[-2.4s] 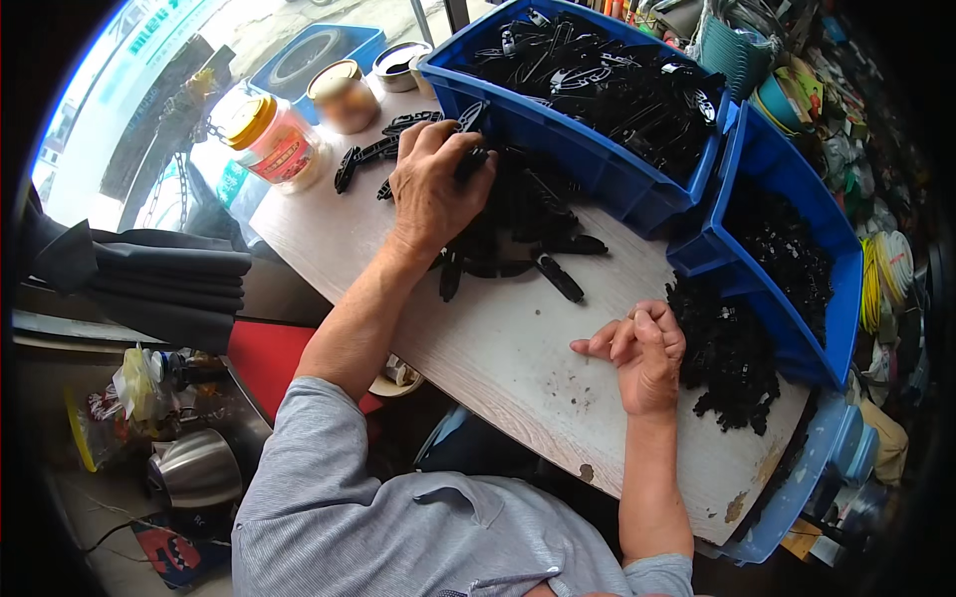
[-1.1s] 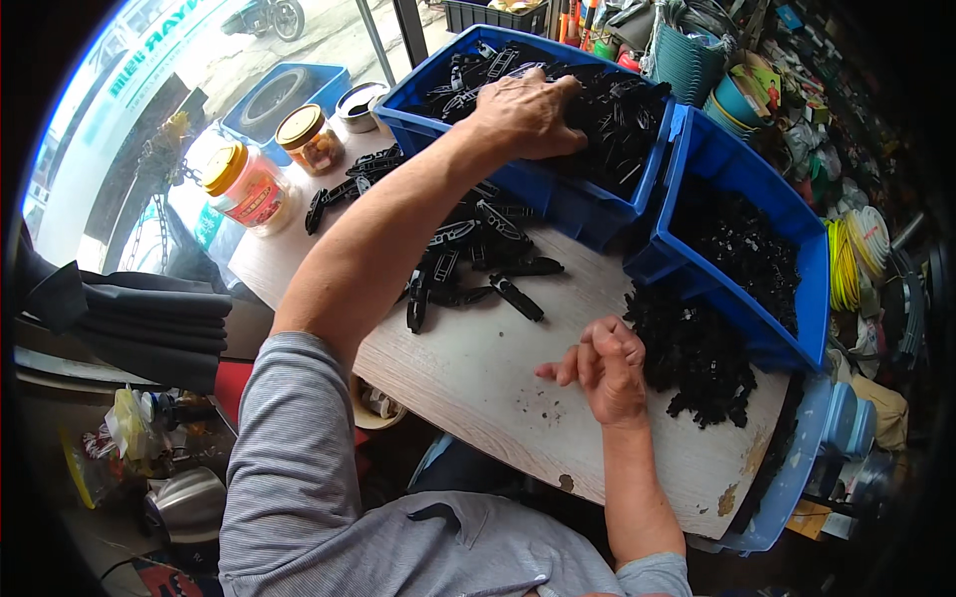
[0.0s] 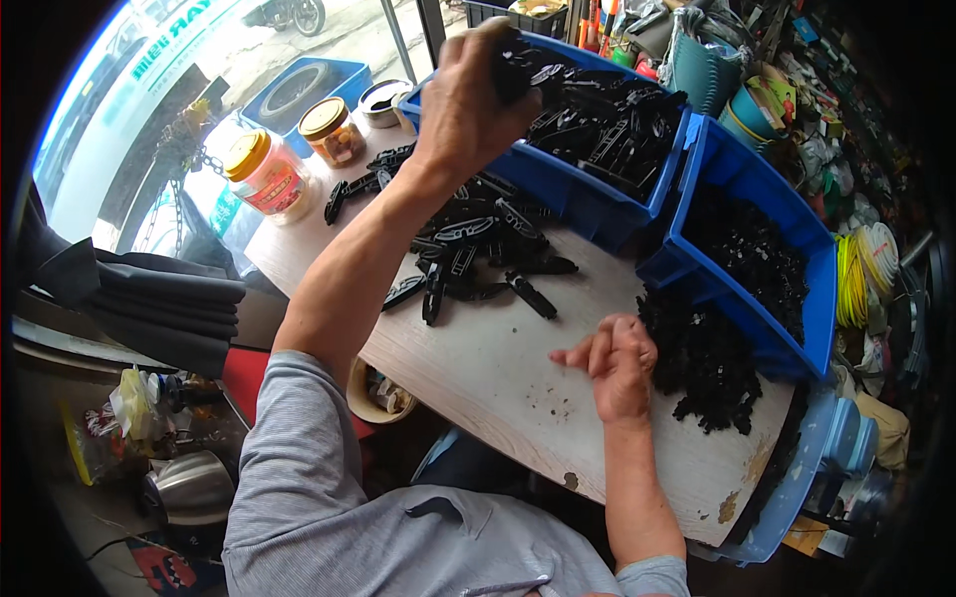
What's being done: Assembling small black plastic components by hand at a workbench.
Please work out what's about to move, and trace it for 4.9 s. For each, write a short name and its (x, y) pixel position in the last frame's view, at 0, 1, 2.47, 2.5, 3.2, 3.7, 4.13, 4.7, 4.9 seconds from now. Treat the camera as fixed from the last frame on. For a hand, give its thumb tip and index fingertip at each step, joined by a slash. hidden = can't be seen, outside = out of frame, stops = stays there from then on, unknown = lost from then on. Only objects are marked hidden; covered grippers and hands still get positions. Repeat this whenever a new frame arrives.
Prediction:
second handful of long black plastic parts: (512, 75) (479, 197) hidden hidden hidden hidden hidden hidden hidden
third handful of long black plastic parts: hidden hidden (621, 117) (623, 119) (608, 120) (590, 83) (491, 155) (478, 200) hidden
left hand: (530, 97)/(503, 27) (514, 187)/(490, 135) (633, 149)/(617, 101) (632, 150)/(618, 101) (612, 134)/(615, 102) (594, 89)/(602, 66) (506, 157)/(505, 121) (511, 194)/(493, 149) (561, 181)/(539, 109)

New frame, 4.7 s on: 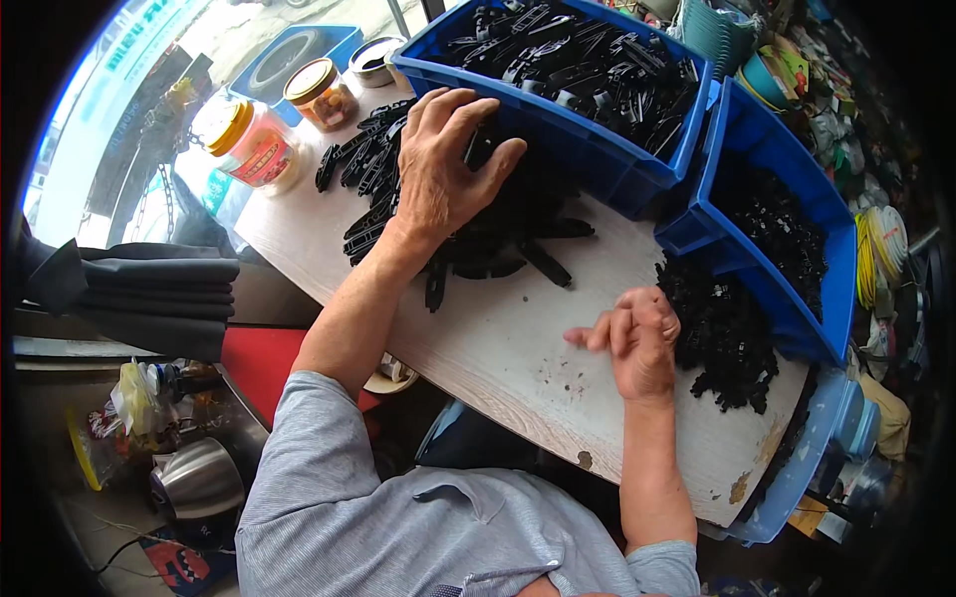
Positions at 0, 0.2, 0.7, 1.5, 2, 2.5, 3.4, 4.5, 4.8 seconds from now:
fourth handful of long black plastic parts: hidden hidden (593, 76) (604, 92) (605, 76) (596, 26) (504, 153) hidden hidden
left hand: (521, 151)/(501, 104) (578, 138)/(554, 59) (617, 100)/(594, 66) (594, 100)/(611, 81) (606, 91)/(609, 68) (603, 33)/(609, 9) (528, 174)/(518, 141) (506, 331)/(517, 301) (512, 322)/(518, 298)
right hand: (648, 297)/(620, 310) (633, 298)/(609, 306) (635, 301)/(617, 313) (634, 295)/(617, 310) (635, 296)/(617, 313) (632, 299)/(616, 315) (632, 300)/(613, 315) (624, 299)/(608, 303) (623, 325)/(619, 323)

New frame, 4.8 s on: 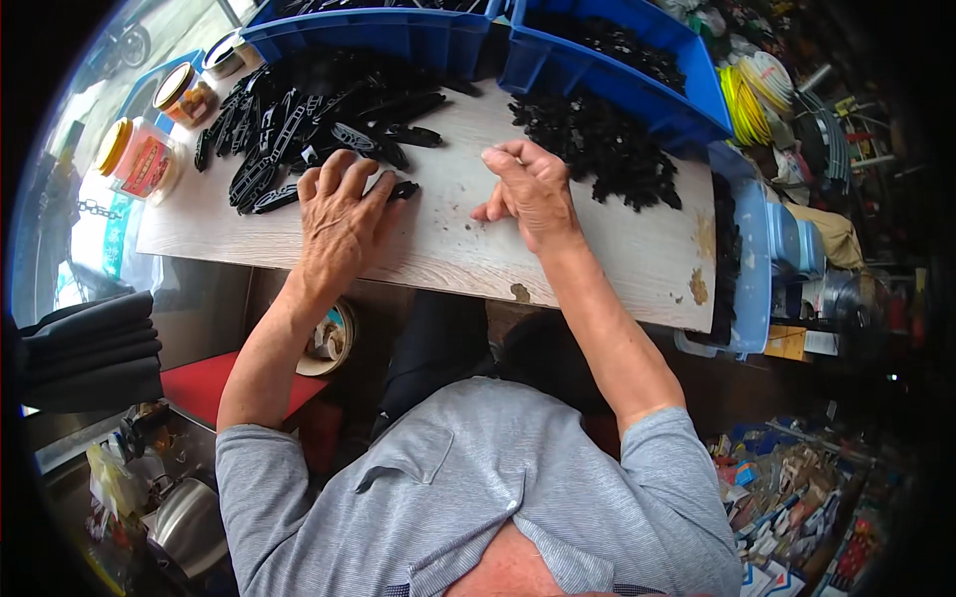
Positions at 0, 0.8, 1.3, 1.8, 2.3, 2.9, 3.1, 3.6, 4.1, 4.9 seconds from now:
long black plastic clip body: (393, 191) (469, 200) (466, 201) (466, 201) (466, 201) (476, 216) (487, 221) (540, 249) (556, 245) (694, 226)
small black plastic insert: hidden (598, 189) (612, 205) (599, 233) (582, 236) (580, 230) (572, 227) (564, 242) (562, 242) hidden
left hand: (394, 203)/(390, 177) (466, 216)/(459, 193) (539, 249)/(541, 233) (588, 220)/(590, 216) (561, 229)/(550, 209) (475, 233)/(473, 210) (477, 231)/(475, 210) (563, 259)/(558, 239) (548, 236)/(549, 240) (588, 198)/(581, 184)
right hand: (490, 152)/(489, 158) (599, 189)/(604, 195) (616, 206)/(612, 215) (612, 226)/(597, 241) (595, 237)/(596, 232) (597, 232)/(595, 227) (592, 232)/(589, 224) (575, 241)/(576, 231) (572, 238)/(566, 232) (712, 232)/(698, 251)

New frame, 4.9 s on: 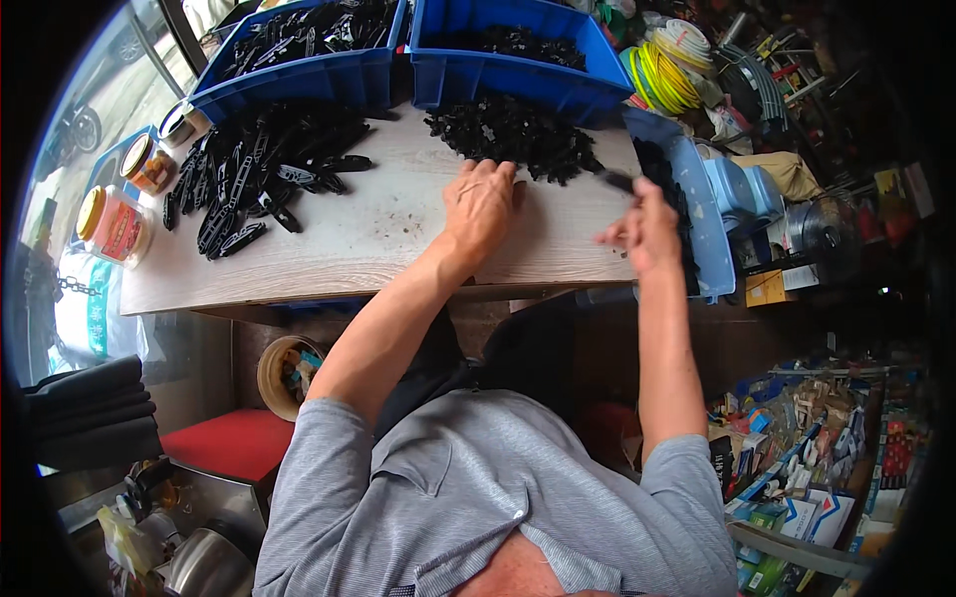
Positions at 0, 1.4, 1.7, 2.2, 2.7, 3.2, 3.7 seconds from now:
long black plastic clip body: (281, 213) (281, 213) (281, 213) (291, 203) (301, 207) (334, 207) (416, 223)
left hand: (514, 184)/(506, 174) (504, 214)/(504, 218) (494, 218)/(491, 217) (297, 221)/(282, 215) (297, 224)/(286, 201) (329, 217)/(321, 218) (412, 231)/(397, 222)
right hand: (637, 182)/(630, 205) (521, 218)/(518, 201) (525, 218)/(523, 211) (536, 210)/(534, 210) (538, 210)/(536, 209) (542, 210)/(543, 211) (546, 205)/(544, 205)

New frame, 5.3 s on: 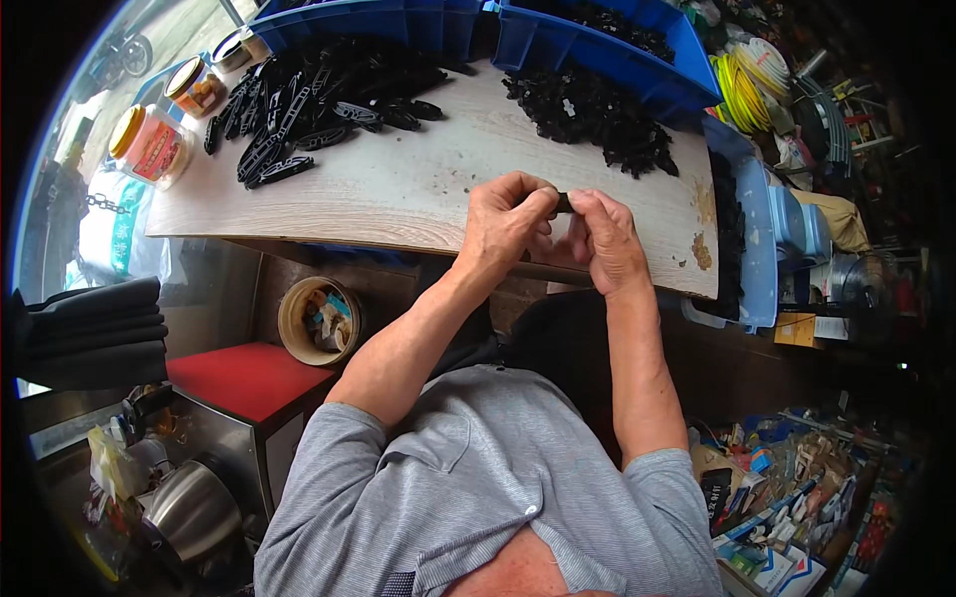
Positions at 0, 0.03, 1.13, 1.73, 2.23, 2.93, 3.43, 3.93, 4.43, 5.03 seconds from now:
long black plastic clip body: (285, 170) (285, 170) (346, 162) (436, 165) (423, 167) (444, 171) (498, 188) (510, 192) stops
small black plastic insert: hidden hidden hidden (571, 110) (569, 133) (518, 181) stops
left hand: (552, 192)/(555, 200) (552, 194)/(555, 202) (336, 179)/(341, 157) (425, 195)/(434, 179) (480, 181)/(477, 160) (466, 169)/(453, 155) (495, 199)/(494, 180) (507, 185)/(504, 186) (502, 175)/(497, 183) (505, 174)/(501, 183)
right hand: (580, 194)/(575, 205) (576, 196)/(572, 210) (631, 141)/(630, 147) (570, 108)/(577, 113) (570, 127)/(573, 132) (534, 184)/(534, 181) (536, 179)/(534, 171) (527, 186)/(525, 180) (523, 175)/(520, 188) (526, 173)/(519, 181)

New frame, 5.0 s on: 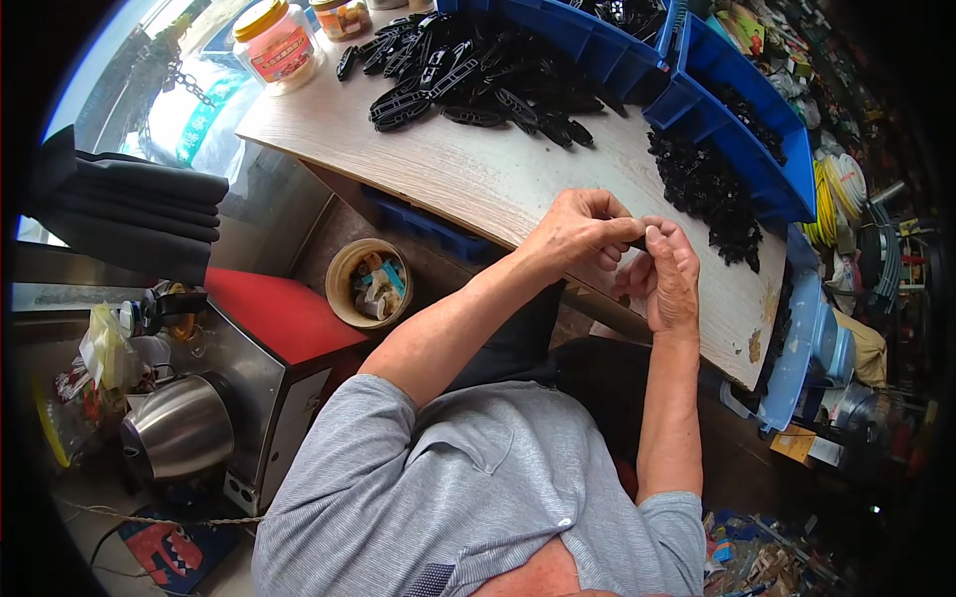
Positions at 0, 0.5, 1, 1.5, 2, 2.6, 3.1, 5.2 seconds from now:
long black plastic clip body: (635, 239) (633, 244) (629, 237) (689, 250) hidden hidden hidden hidden
long black plastic clip body: (475, 116) (475, 116) (475, 116) (489, 122) (503, 128) (578, 186) (576, 188) (569, 199)
small black plastic insert: hidden hidden hidden hidden hidden (723, 253) (718, 249) (670, 264)
left hand: (639, 224)/(628, 230) (639, 226)/(631, 234) (628, 224)/(624, 228) (524, 152)/(524, 124) (475, 142)/(497, 115) (567, 197)/(576, 171) (566, 191)/(567, 169) (581, 215)/(567, 191)
right hand: (652, 229)/(639, 233) (648, 240)/(645, 229) (651, 232)/(640, 248) (714, 261)/(699, 292) (745, 271)/(740, 283) (725, 253)/(724, 257) (723, 251)/(724, 255) (681, 270)/(680, 267)

